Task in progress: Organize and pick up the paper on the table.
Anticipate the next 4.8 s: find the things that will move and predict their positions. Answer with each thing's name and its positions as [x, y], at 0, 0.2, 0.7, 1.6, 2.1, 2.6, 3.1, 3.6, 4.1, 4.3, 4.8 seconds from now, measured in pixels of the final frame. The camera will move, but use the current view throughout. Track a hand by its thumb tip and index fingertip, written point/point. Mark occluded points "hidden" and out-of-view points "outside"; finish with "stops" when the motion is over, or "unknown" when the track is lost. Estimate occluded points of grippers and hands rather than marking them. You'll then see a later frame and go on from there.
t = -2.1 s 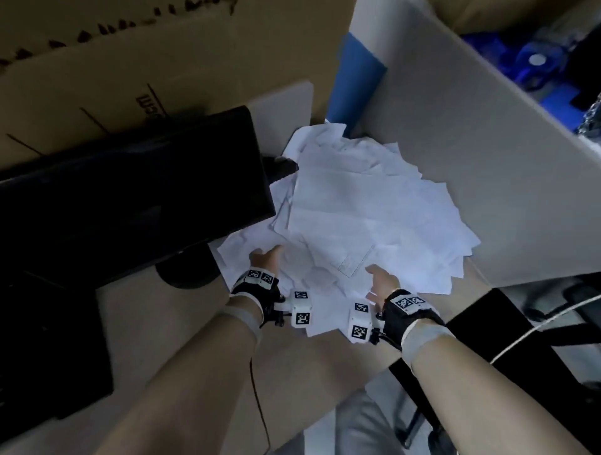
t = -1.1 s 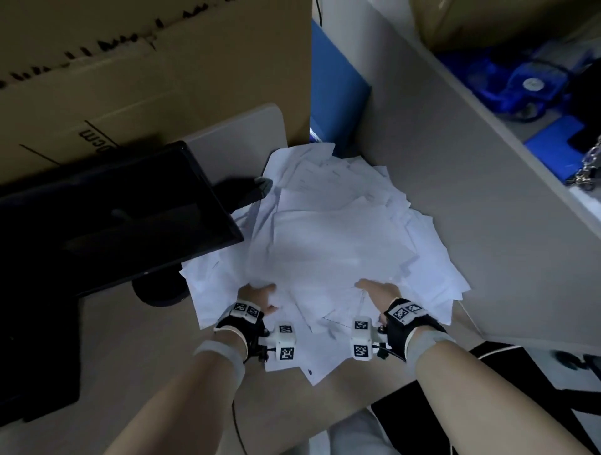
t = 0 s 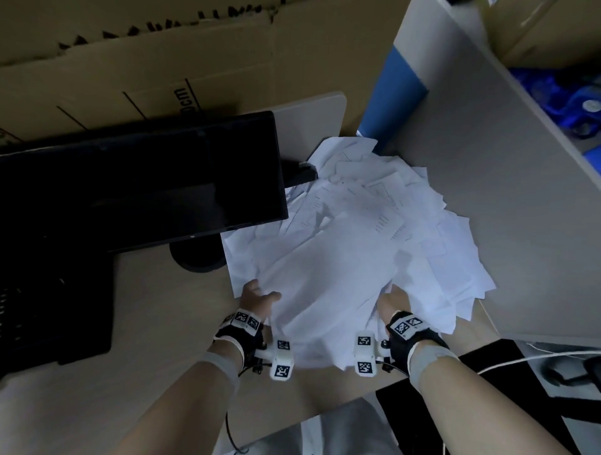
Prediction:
stack of white papers: [327, 286] [327, 288] [322, 294] [311, 308] [365, 304] [359, 275] [332, 254] [342, 259] [357, 284] [363, 286] [352, 278]
left hand: [279, 297]/[255, 284] [283, 304]/[260, 290] [284, 308]/[274, 308] [280, 311]/[257, 303] [322, 293]/[310, 276] [327, 281]/[325, 281] [297, 256]/[282, 246] [308, 262]/[306, 266] [328, 280]/[323, 274] [328, 284]/[327, 278] [300, 273]/[276, 259]
right hand: [388, 292]/[382, 293] [386, 298]/[375, 293] [353, 294]/[380, 300] [352, 293]/[344, 291] [397, 329]/[405, 327] [375, 317]/[383, 332] [367, 280]/[389, 276] [356, 255]/[379, 265] [369, 282]/[381, 286] [385, 286]/[389, 286] [374, 281]/[380, 283]

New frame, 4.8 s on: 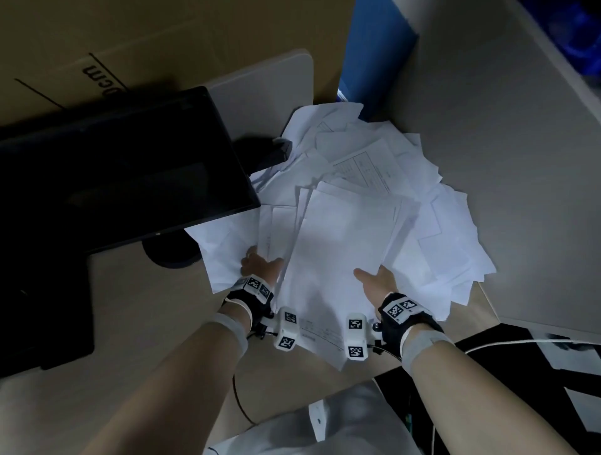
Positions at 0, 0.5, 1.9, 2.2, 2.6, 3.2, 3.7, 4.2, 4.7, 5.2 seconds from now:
stack of white papers: [336, 267] [322, 276] [336, 240] [358, 251] [356, 253] [346, 255] [366, 264] [368, 235] [360, 229] [338, 268]
left hand: [279, 264]/[254, 250] [261, 256]/[261, 258] [295, 220]/[290, 213] [320, 227]/[315, 223] [300, 210]/[279, 181] [305, 227]/[287, 223] [286, 220]/[278, 212] [313, 188]/[309, 184] [339, 205]/[320, 196] [315, 253]/[308, 245]
right hand: [359, 271]/[367, 271] [362, 281]/[369, 268] [355, 252]/[368, 259] [399, 255]/[395, 257] [398, 254]/[398, 260] [365, 239]/[389, 247] [401, 264]/[419, 264] [406, 244]/[412, 250] [378, 222]/[401, 235] [361, 260]/[375, 257]

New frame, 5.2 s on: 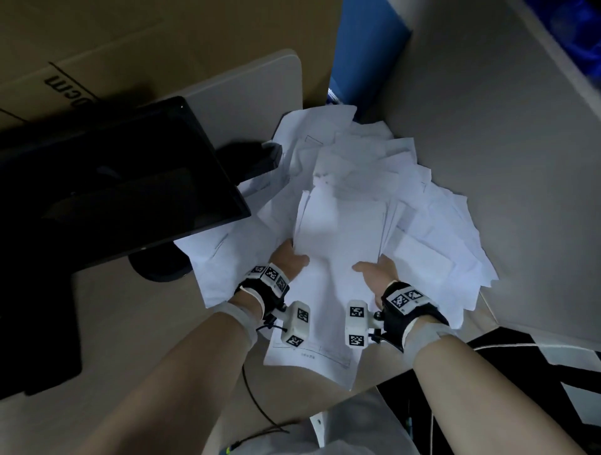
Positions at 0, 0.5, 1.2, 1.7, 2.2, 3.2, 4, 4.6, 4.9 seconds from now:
stack of white papers: [333, 277] [362, 297] [328, 287] [311, 296] [299, 306] [296, 311] [308, 306] [241, 308] [137, 310]
left hand: [309, 262]/[302, 253] [335, 293]/[327, 298] [291, 270]/[286, 274] [262, 268]/[261, 271] [246, 280]/[248, 284] [268, 293]/[250, 288] [275, 313]/[271, 305] [204, 342]/[194, 349] [118, 360]/[105, 365]
right hand: [357, 268]/[371, 263] [396, 260]/[389, 248] [380, 267]/[400, 249] [365, 274]/[389, 253] [392, 284]/[401, 286] [337, 297]/[342, 297] [339, 311]/[350, 300] [273, 322]/[282, 319] [187, 337]/[198, 317]

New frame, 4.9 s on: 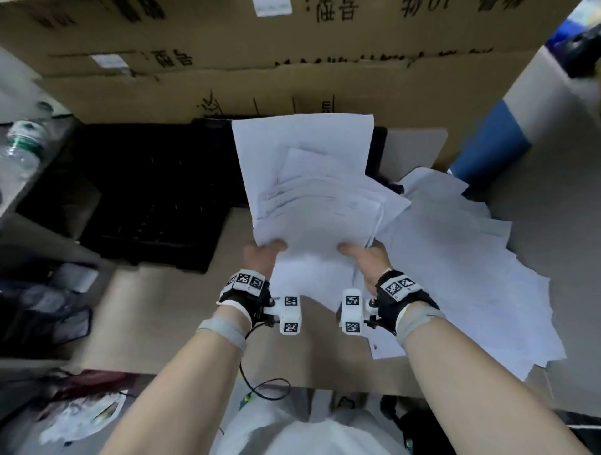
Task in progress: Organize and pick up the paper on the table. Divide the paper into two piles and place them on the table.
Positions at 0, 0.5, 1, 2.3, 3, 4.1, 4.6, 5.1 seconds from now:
stack of white papers: [315, 220] [248, 182] [247, 215] [246, 225] [244, 232] [111, 303] [61, 322] [46, 331]
printed form sheet: hidden hidden hidden hidden hidden hidden [178, 284] [205, 304]
left hand: [289, 244]/[279, 244] [222, 211]/[220, 211] [224, 223]/[210, 215] [220, 229]/[215, 224] [219, 244]/[219, 245] [114, 302]/[130, 305] [64, 333]/[70, 340] [43, 341]/[62, 345]
right hand: [334, 248]/[339, 244] [275, 212]/[288, 208] [265, 228]/[286, 225] [273, 228]/[275, 229] [259, 231]/[271, 235] [118, 347]/[130, 296] [126, 319]/[118, 331] [110, 337]/[125, 320]

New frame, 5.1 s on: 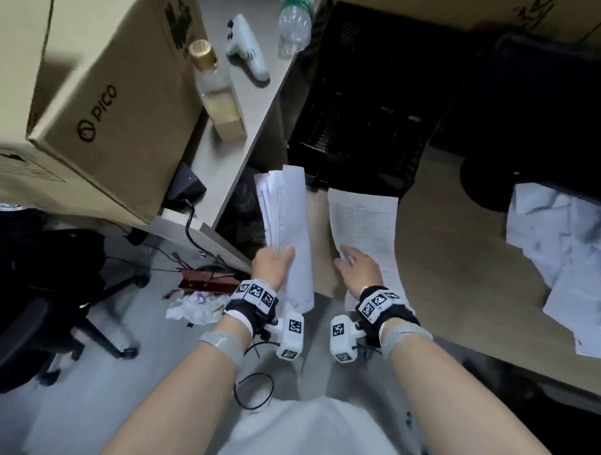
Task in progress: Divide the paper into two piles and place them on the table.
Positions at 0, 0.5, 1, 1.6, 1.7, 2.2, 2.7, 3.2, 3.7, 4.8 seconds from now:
stack of white papers: [285, 236] [277, 252] [278, 244] [327, 258] [341, 266] [384, 267] [420, 275] [411, 280] [393, 258] [289, 248]
printed form sheet: [366, 244] [353, 251] [322, 242] [311, 242] stops
sheet with printed text: hidden hidden hidden [365, 250] [375, 258] [425, 278] [461, 288] [480, 297] stops
left hand: [293, 247]/[291, 253] [282, 263]/[283, 272] [278, 247]/[281, 257] [325, 248]/[327, 265] [330, 251]/[330, 269] [374, 257]/[377, 275] [419, 265]/[412, 284] [407, 270]/[406, 286] [379, 250]/[399, 263] [292, 258]/[288, 273]
right hand: [338, 259]/[341, 245] [359, 291]/[378, 259] [320, 269]/[342, 246] [379, 269]/[371, 276] [398, 276]/[391, 286] [469, 295]/[459, 302] [477, 304]/[492, 281] [462, 307]/[484, 289] [391, 291]/[397, 265] [387, 245]/[384, 243]

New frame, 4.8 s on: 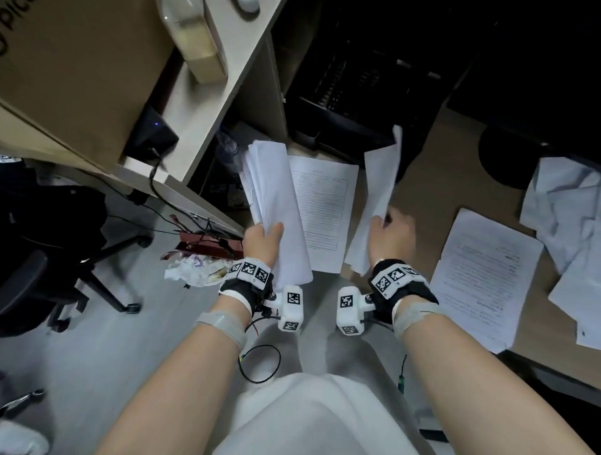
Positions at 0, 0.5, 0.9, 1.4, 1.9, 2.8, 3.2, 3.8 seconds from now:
stack of white papers: [277, 214] [254, 200] [262, 213] [265, 210] [266, 213] [257, 205] [304, 208] [372, 215]
printed form sheet: [377, 197] [306, 202] [315, 204] [313, 207] [314, 212] [310, 208] [327, 200] [327, 200]
left hand: [280, 224]/[274, 239] [255, 213]/[253, 229] [266, 222]/[265, 233] [269, 221]/[261, 229] [269, 223]/[264, 238] [259, 218]/[248, 230] [308, 208]/[313, 221] [381, 214]/[368, 239]
right hand: [382, 216]/[380, 214] [322, 220]/[339, 211] [338, 236]/[363, 238] [339, 248]/[360, 252] [354, 249]/[350, 263] [326, 234]/[349, 231] [318, 224]/[329, 205] [373, 247]/[386, 217]

